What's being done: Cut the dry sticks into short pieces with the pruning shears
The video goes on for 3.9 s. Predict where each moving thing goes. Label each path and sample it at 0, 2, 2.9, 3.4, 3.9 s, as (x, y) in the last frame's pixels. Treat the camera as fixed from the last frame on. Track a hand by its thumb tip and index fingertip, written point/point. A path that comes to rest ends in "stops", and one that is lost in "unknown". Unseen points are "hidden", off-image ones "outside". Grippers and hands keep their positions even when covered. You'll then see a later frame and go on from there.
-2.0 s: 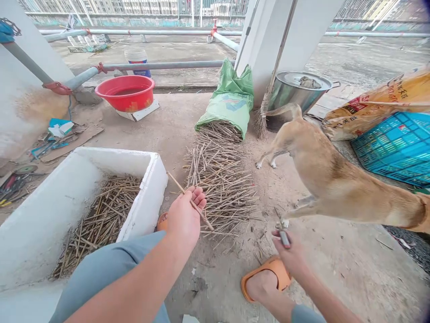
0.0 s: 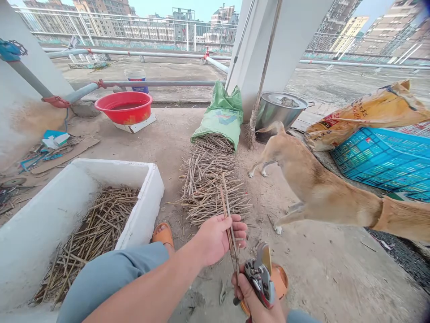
pruning shears: (261, 278) (225, 262) (252, 261) (258, 266) (262, 242)
small bunch of dry sticks: (230, 229) (206, 215) (217, 219) (223, 222) (231, 228)
left hand: (233, 218)/(240, 218) (204, 208)/(203, 205) (221, 208)/(222, 206) (227, 210)/(230, 209) (245, 226)/(245, 225)
right hand: (241, 269)/(236, 272) (213, 256)/(209, 265) (242, 261)/(253, 275) (244, 265)/(258, 281) (263, 246)/(247, 252)

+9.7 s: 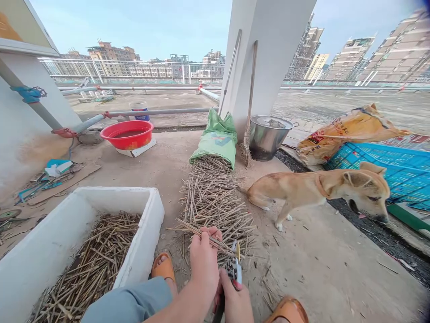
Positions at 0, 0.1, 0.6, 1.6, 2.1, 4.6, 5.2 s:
pruning shears: (234, 270) (244, 270) (267, 298) (268, 304) (259, 298) (270, 301) (269, 303)
small bunch of dry sticks: (205, 235) (204, 234) (224, 246) (229, 253) (221, 235) (227, 264) (230, 256)
right hand: (219, 265)/(223, 290) (229, 266)/(235, 292) (258, 308)/(266, 320) (258, 309)/outside (253, 301)/(258, 312) (252, 308)/(256, 300) (248, 302)/(246, 302)

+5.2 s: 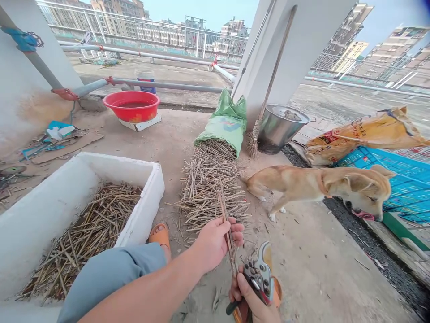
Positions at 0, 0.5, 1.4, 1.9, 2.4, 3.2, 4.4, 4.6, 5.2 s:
pruning shears: (259, 276) (257, 280) (275, 243) (250, 249) (227, 254) (259, 278) (256, 279) (249, 274) (247, 271)
small bunch of dry sticks: (228, 233) (230, 232) (241, 231) (207, 216) (210, 219) (226, 226) (223, 212) (225, 212) (227, 215)
left hand: (232, 222)/(234, 221) (233, 224)/(237, 225) (221, 242)/(233, 243) (209, 209)/(211, 206) (206, 211)/(207, 208) (232, 215)/(233, 216) (232, 210)/(233, 211) (238, 220)/(239, 219) (239, 227)/(244, 227)
right hand: (240, 273)/(237, 273) (237, 278)/(235, 277) (265, 245)/(272, 256) unknown

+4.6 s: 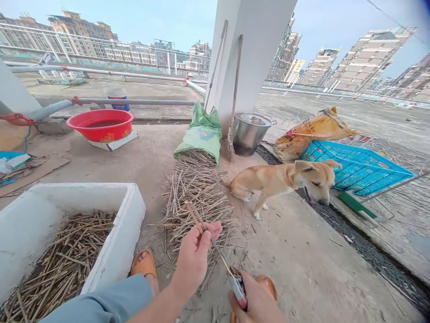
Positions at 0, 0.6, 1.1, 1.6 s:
left hand: (213, 232)/(215, 230) (215, 239)/(221, 237) (210, 232)/(215, 232) (213, 235)/(218, 234)
right hand: (234, 295)/(235, 289) (227, 287)/(235, 303) (226, 287)/(232, 295) (224, 284)/(228, 308)

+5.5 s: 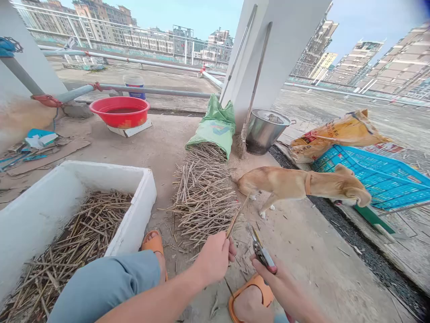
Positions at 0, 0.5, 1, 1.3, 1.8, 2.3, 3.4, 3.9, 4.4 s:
pruning shears: (261, 253) (265, 248) (219, 265) (221, 254) (246, 273) (250, 279) (248, 257) (263, 253) (259, 256)
small bunch of dry sticks: (232, 224) (230, 234) (201, 225) (198, 223) (218, 230) (221, 236) (215, 222) (229, 243) (234, 251)
left hand: (227, 239)/(234, 247) (220, 246)/(228, 249) (197, 218)/(197, 214) (199, 219)/(199, 217) (222, 218)/(223, 219) (228, 227)/(230, 229) (222, 221)/(224, 219) (243, 238)/(240, 242) (251, 250)/(246, 262)
right hand: (253, 257)/(253, 267) (256, 248)/(265, 262) (205, 263)/(205, 273) (208, 252)/(208, 269) (239, 280)/(240, 287) (241, 280)/(250, 292) (235, 257)/(240, 275) (256, 259)/(246, 266) (259, 261)/(243, 270)

